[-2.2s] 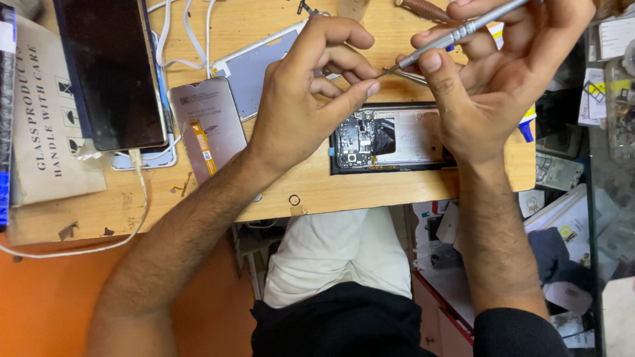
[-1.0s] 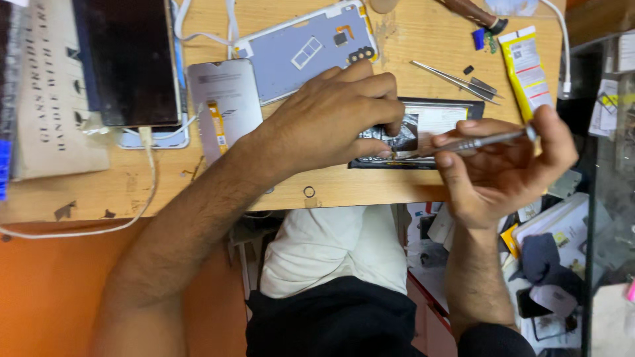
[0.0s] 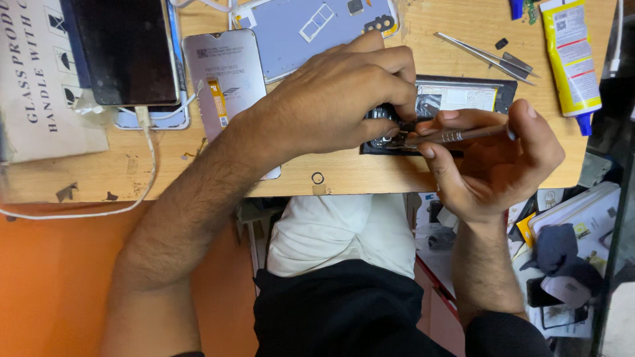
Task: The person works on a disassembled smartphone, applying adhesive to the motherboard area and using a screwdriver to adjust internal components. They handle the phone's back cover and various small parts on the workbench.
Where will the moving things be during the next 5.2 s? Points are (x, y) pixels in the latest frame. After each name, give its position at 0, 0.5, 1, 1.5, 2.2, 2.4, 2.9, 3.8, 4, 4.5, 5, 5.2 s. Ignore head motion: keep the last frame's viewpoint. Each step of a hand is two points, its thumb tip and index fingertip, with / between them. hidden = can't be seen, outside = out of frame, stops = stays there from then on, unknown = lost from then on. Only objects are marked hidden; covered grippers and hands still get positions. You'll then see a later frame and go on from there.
silver precision screwdriver: (451, 136) (433, 144) (400, 143) (401, 130) (416, 145) (405, 144) (399, 134) (389, 140) (445, 109) outside outside outside
left hand: (394, 135)/(399, 119) (392, 137)/(397, 120) (391, 137)/(395, 121) (388, 135)/(394, 119) (392, 135)/(395, 117) (393, 134)/(395, 120) (393, 135)/(397, 121) (391, 132)/(392, 117) (394, 130)/(402, 113) (390, 136)/(409, 114) (343, 93)/(360, 81) (349, 71)/(362, 63)
right hand: (428, 143)/(521, 115) (416, 149)/(477, 125) (404, 146)/(416, 127) (397, 142)/(419, 117) (420, 143)/(432, 118) (408, 139)/(437, 116) (398, 143)/(424, 121) (391, 145)/(409, 124) (394, 143)/(403, 128) outside outside (624, 128)/outside

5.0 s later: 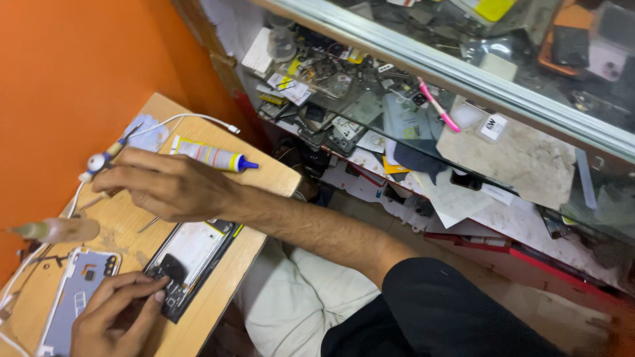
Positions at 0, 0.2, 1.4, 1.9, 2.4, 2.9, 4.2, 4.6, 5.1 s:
silver precision screwdriver: (107, 169) (168, 174) (483, 138) (517, 100) (483, 102) (396, 164) (311, 212) stops
left hand: (158, 299)/(157, 285) (147, 290)/(146, 281) (316, 185)/(319, 155) (293, 158)/(290, 137) (293, 157)/(289, 140) (308, 167)/(298, 153) (292, 184)/(288, 151) (293, 186)/(291, 152) (294, 185)/(290, 155)
right hand: (121, 192)/(89, 186) (190, 194)/(157, 189) (515, 106)/(511, 88) (499, 100)/(508, 75) (470, 88)/(470, 81) (381, 146)/(393, 164) (296, 209)/(312, 220) stops

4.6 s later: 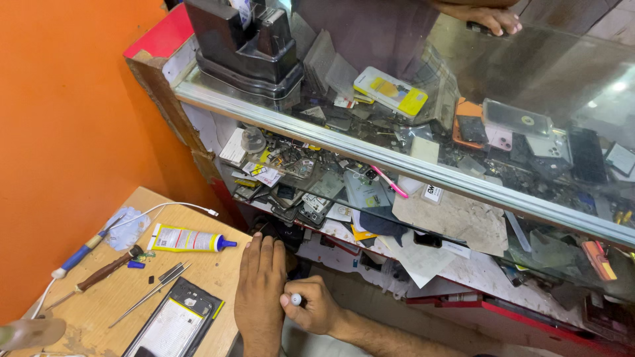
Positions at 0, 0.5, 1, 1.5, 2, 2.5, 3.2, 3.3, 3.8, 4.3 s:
silver precision screwdriver: (296, 298) (297, 298) (372, 256) outside hidden hidden (332, 315) (326, 263) (318, 293) (235, 298)
left hand: (276, 273)/(274, 241) (277, 272)/(274, 244) (284, 269)/(274, 255) (282, 265)/(274, 251) (282, 268)/(272, 252) (281, 256)/(270, 244) (279, 302)/(273, 292) (265, 324)/(259, 320) outside outside
right hand: (281, 298)/(297, 306) (282, 296)/(296, 306) (361, 241)/(341, 243) outside (245, 331)/(226, 332) (276, 327)/(269, 333) (312, 304)/(313, 315) (308, 264)/(306, 276) (324, 286)/(310, 292) (235, 312)/(220, 272)

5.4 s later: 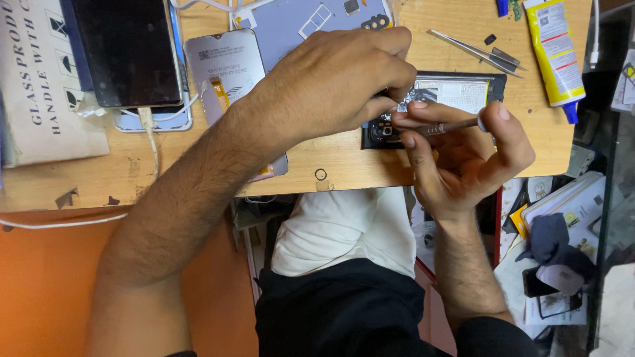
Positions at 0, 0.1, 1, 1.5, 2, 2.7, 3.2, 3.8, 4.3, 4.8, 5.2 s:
silver precision screwdriver: (439, 128) (438, 129) (424, 137) (423, 134) (429, 134) (514, 87) (520, 87) (527, 93) (529, 64) (463, 66) (464, 67)
left hand: (394, 108)/(391, 93) (393, 109)/(389, 95) (391, 106)/(385, 97) (386, 109)/(384, 97) (389, 110)/(388, 92) (408, 133)/(398, 124) (402, 132)/(405, 127) (395, 135)/(397, 120) (393, 127)/(394, 122) (390, 126)/(392, 105) (388, 135)/(390, 109)
right hand: (408, 131)/(492, 112) (406, 130)/(491, 111) (411, 140)/(461, 121) (411, 139)/(461, 123) (409, 144)/(469, 117) (497, 92)/(587, 62) (513, 99)/(583, 62) (519, 92)/(595, 64) (501, 98)/(495, 77) (424, 106)/(426, 87) (424, 109)/(427, 91)

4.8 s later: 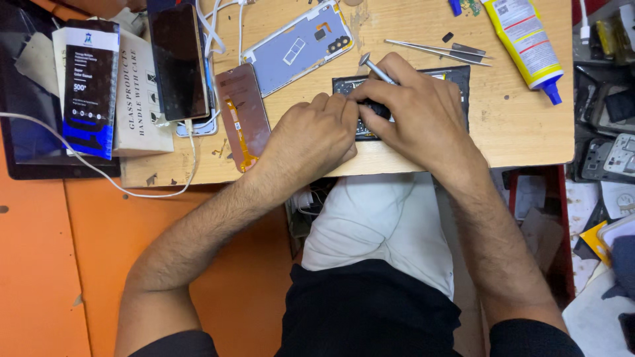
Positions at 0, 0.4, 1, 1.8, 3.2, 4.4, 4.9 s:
silver precision screwdriver: (385, 77) (386, 78) (388, 80) (503, 88) (423, 141) (396, 79) (389, 83)
left hand: (344, 130)/(338, 114) (346, 138)/(339, 117) (303, 111)/(288, 108) (333, 144)/(324, 136) (365, 151)/(357, 140) (368, 135)/(355, 117) (370, 137)/(355, 117)
right hand: (362, 111)/(359, 97) (361, 114)/(362, 100) (356, 117)/(357, 103) (494, 92)/(586, 43) (401, 141)/(485, 125) (386, 97)/(419, 34) (383, 99)/(405, 38)

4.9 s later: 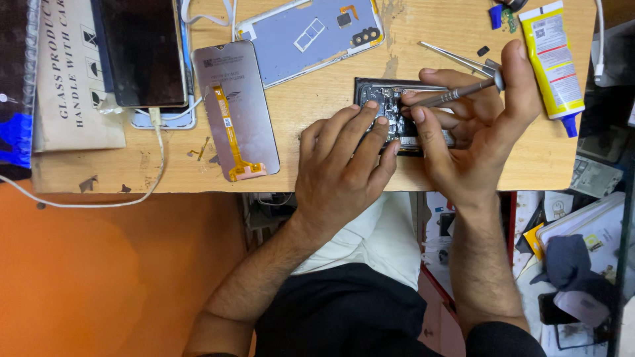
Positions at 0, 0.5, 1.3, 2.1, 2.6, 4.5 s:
silver precision screwdriver: (449, 96) (472, 88) (414, 102) (400, 104) (373, 91) (514, 114)
left hand: (395, 147)/(383, 122) (354, 145)/(369, 102) (368, 110)/(369, 103) (364, 106)/(372, 96) (366, 109)/(370, 97) (318, 8)/(306, 8)
right hand: (421, 106)/(513, 55) (432, 102)/(561, 44) (388, 114)/(458, 58) (386, 119)/(434, 69) (366, 113)/(379, 74) (550, 99)/(545, 91)

